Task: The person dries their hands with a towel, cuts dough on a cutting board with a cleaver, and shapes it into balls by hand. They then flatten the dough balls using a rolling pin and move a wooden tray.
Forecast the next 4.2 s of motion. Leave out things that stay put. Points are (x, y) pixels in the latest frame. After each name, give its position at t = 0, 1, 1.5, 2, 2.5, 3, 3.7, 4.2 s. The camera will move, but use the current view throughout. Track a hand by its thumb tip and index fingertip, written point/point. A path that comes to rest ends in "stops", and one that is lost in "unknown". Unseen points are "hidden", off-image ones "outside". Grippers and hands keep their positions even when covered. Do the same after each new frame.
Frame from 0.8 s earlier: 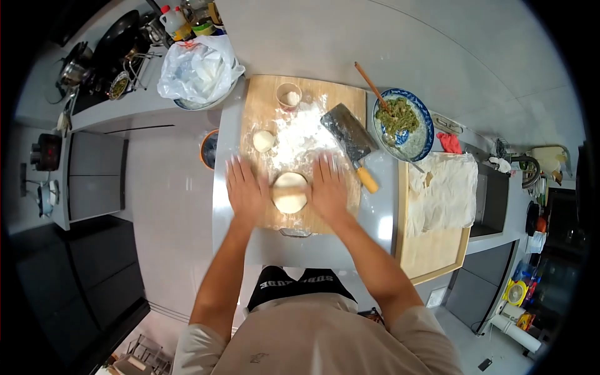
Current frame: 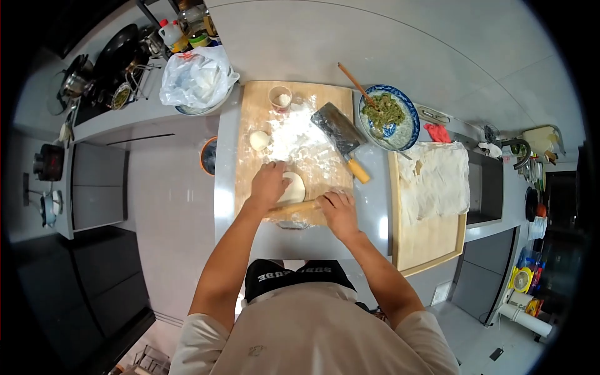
wooden rolling pin: (300, 206) (283, 174) (282, 174) (295, 215) (284, 181) (282, 178) (295, 217) (277, 177)
left hand: (288, 177)/(285, 163) (260, 153)/(239, 139) (259, 151)/(238, 140) (280, 180)/(278, 170) (262, 159)/(243, 144) (259, 153)/(237, 141) (277, 185)/(271, 181) (255, 154)/(234, 140)
right hand: (325, 207)/(320, 199) (295, 150)/(313, 129) (292, 158)/(307, 135) (320, 211)/(316, 203) (300, 158)/(316, 138) (292, 149)/(312, 128) (315, 220)/(314, 211) (290, 149)/(307, 128)

